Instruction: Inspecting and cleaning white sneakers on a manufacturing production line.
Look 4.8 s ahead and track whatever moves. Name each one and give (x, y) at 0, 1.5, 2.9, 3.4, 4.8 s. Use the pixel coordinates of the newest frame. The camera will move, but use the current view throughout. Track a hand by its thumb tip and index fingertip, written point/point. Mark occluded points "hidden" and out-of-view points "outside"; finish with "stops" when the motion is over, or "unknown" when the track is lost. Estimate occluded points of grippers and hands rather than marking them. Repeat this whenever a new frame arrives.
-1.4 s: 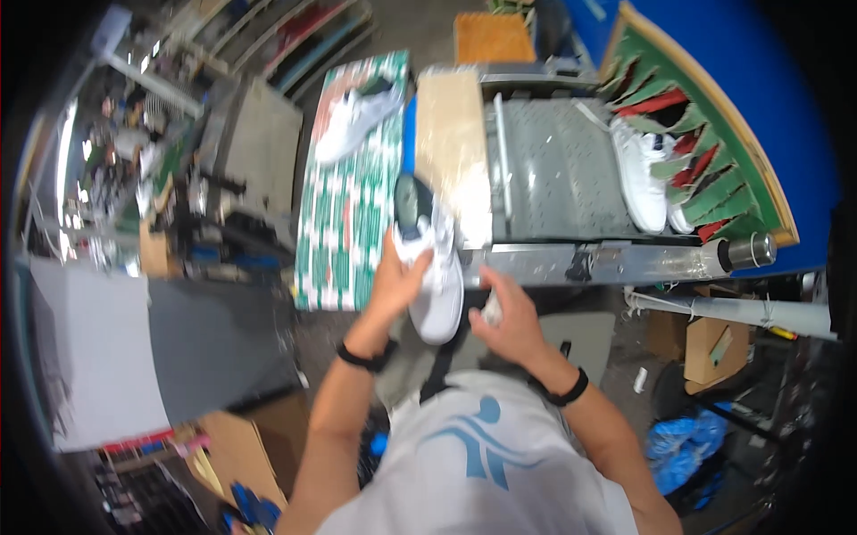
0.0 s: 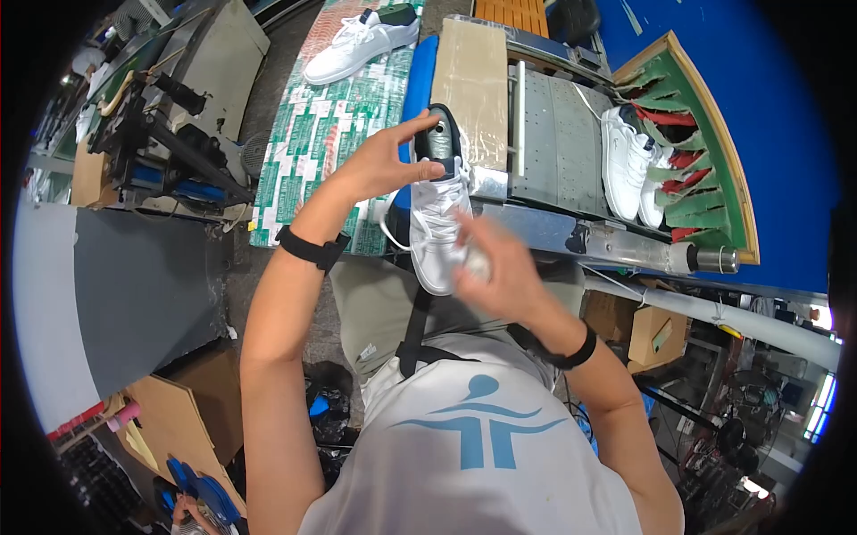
white sneaker with dark green lining: (438, 207) (438, 203) (394, 205) (375, 150) (360, 69)
white sneaker with dark green lining: (621, 163) (621, 163) (621, 163) (621, 163) (593, 156)
small white needle-tip bottle: (475, 265) (458, 262) (516, 235) (524, 228) (582, 328)
left hand: (439, 173)/(435, 119) (443, 169)/(424, 146) (377, 178)/(365, 169) (384, 172)/(340, 117) (594, 145)/(577, 125)
right hand: (445, 283)/(445, 222) (438, 265)/(444, 199) (499, 233)/(516, 196) (513, 224)/(526, 198) (567, 327)/(582, 303)

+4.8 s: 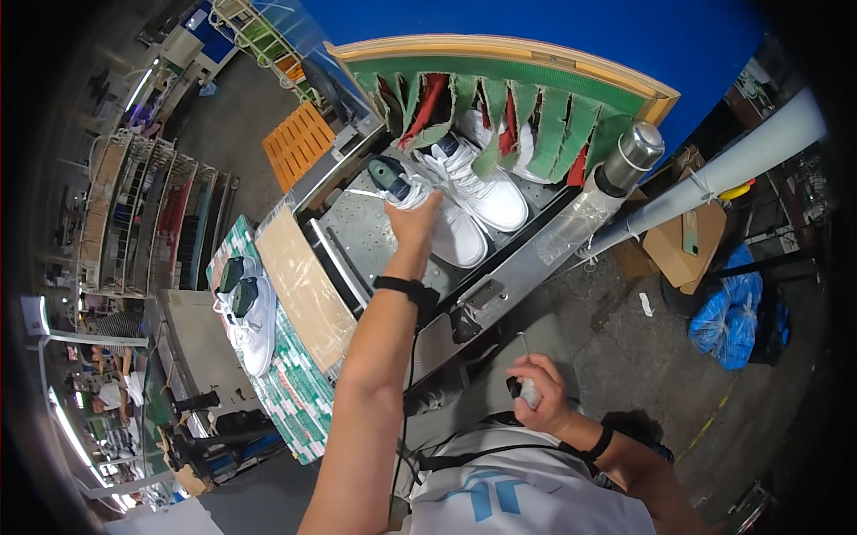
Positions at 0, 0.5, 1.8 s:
white sneaker with dark green lining: (431, 214) (317, 362) (321, 403)
small white needle-tip bottle: (529, 392) (481, 387) hidden
left hand: (431, 195)/(405, 194) (324, 355)/(286, 340) (325, 367)/(286, 330)
right hand: (513, 402)/(510, 374) (472, 397)/(457, 362) (347, 451)/(334, 421)

